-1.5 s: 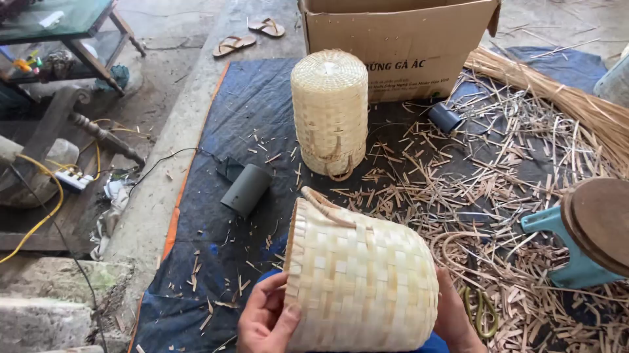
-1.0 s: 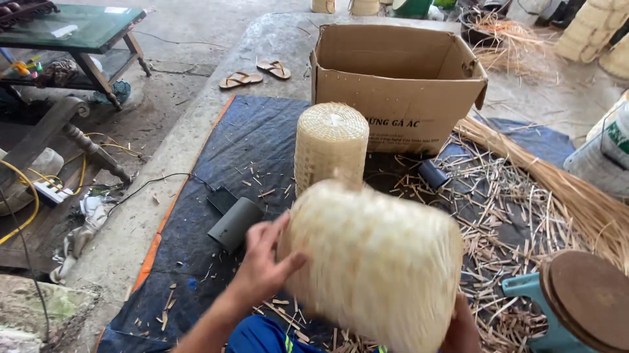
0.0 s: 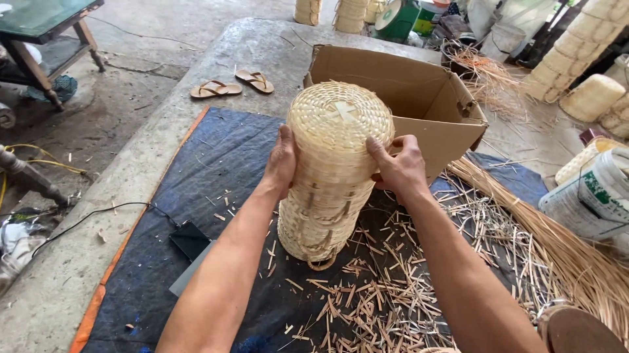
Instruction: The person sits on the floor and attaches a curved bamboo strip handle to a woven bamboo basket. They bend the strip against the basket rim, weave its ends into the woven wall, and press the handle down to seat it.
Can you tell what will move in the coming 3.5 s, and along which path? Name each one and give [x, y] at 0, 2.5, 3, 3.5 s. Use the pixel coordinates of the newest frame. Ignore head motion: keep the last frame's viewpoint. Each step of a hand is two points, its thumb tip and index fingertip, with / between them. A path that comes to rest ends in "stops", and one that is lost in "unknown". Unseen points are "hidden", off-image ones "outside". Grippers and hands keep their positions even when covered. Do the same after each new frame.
woven bamboo basket with handles: [337, 147] [393, 186] stops
right hand: [369, 140]/[391, 142] outside outside outside

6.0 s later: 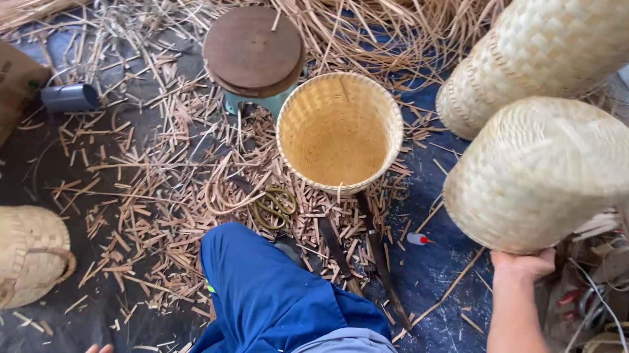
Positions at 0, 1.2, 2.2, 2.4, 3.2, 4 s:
woven bamboo basket without handles: [339, 134] [308, 198] [270, 273] [267, 297] [249, 308] [245, 328]
woven bamboo basket without handles: [539, 175] [415, 254] hidden hidden hidden hidden
right hand: [550, 241]/[538, 214] [294, 192]/[289, 185] [224, 256]/[210, 248] outside/[132, 346] [189, 346]/[167, 277] outside/[141, 338]

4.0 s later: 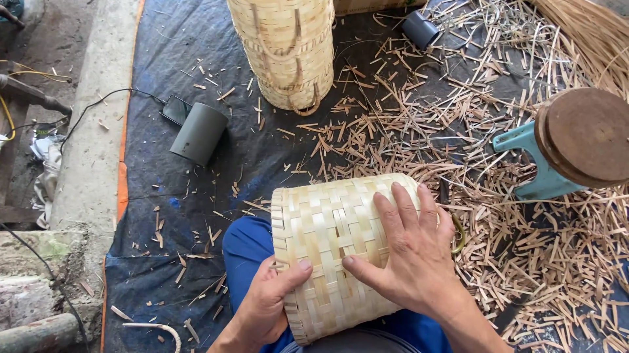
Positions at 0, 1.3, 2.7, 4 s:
left hand: [307, 264]/[328, 245] [310, 265]/[328, 246] [331, 292]/[343, 266] [320, 297]/[327, 266]
right hand: [349, 264]/[383, 197] [367, 309]/[350, 274] [352, 351]/[330, 327] [363, 319]/[356, 279]

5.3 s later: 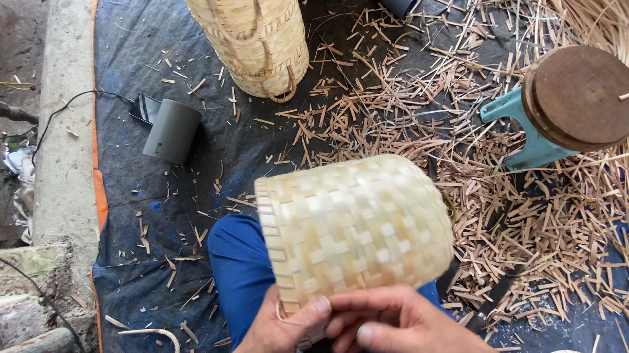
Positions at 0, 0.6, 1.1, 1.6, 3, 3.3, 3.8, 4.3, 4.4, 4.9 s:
woven bamboo basket without handles: [354, 235] [345, 236] [342, 237] [346, 253] [342, 253] [343, 245] [339, 244] [348, 248] stops
left hand: [318, 303]/[327, 273] [308, 289]/[322, 263] [305, 284]/[320, 253] [288, 269]/[311, 238] [296, 276]/[313, 242] [297, 274]/[315, 243] [296, 277]/[312, 243] [301, 289]/[324, 251] [303, 295]/[325, 252] [242, 250]/[300, 246]
right hand: [365, 331]/[334, 299] [367, 323]/[342, 273] [370, 318]/[345, 269] [388, 244]/[417, 178] [359, 299]/[379, 239] [358, 318]/[344, 274] [357, 313]/[336, 267] [395, 267]/[403, 221] [391, 244]/[420, 187] [386, 274]/[414, 212]

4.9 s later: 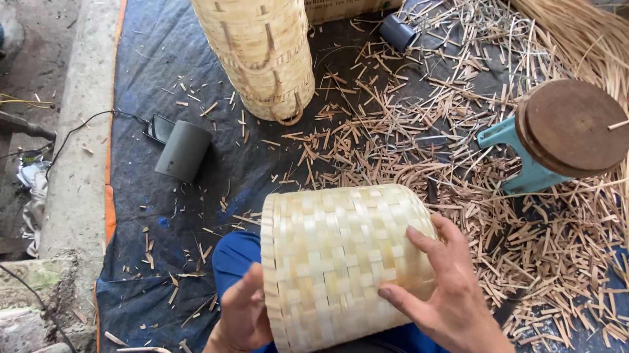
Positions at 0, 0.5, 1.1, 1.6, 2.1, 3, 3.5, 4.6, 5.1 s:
woven bamboo basket without handles: [349, 267] [347, 264] [347, 252] [364, 242] [348, 244] [343, 261] [340, 260] [337, 223] [336, 219]
left hand: [249, 262]/[304, 260] [299, 286]/[324, 270] [309, 304]/[327, 265] unknown
right hand: [387, 290]/[415, 230] [355, 287]/[405, 222] [362, 297]/[377, 247] [520, 216]/[443, 199] [445, 249]/[439, 213] [340, 287]/[382, 205] [349, 275]/[376, 207] [369, 240]/[372, 218] [365, 255]/[362, 245]

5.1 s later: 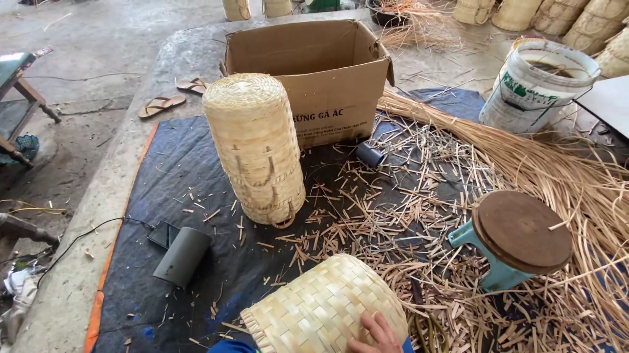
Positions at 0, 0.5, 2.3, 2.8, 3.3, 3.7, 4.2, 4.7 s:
woven bamboo basket without handles: [324, 312] [326, 332] hidden hidden outside outside [312, 334] [324, 342]
curved bamboo handle strip: hidden hidden [397, 271] [413, 290] [448, 316] [395, 258] [421, 282] [432, 292]
right hand: outside/[352, 341] outside/[353, 347] [402, 307]/[400, 295] [423, 319]/[424, 320] [434, 318]/[432, 326] [391, 281]/[380, 272] [370, 272]/[368, 283] [386, 284]/[377, 290]

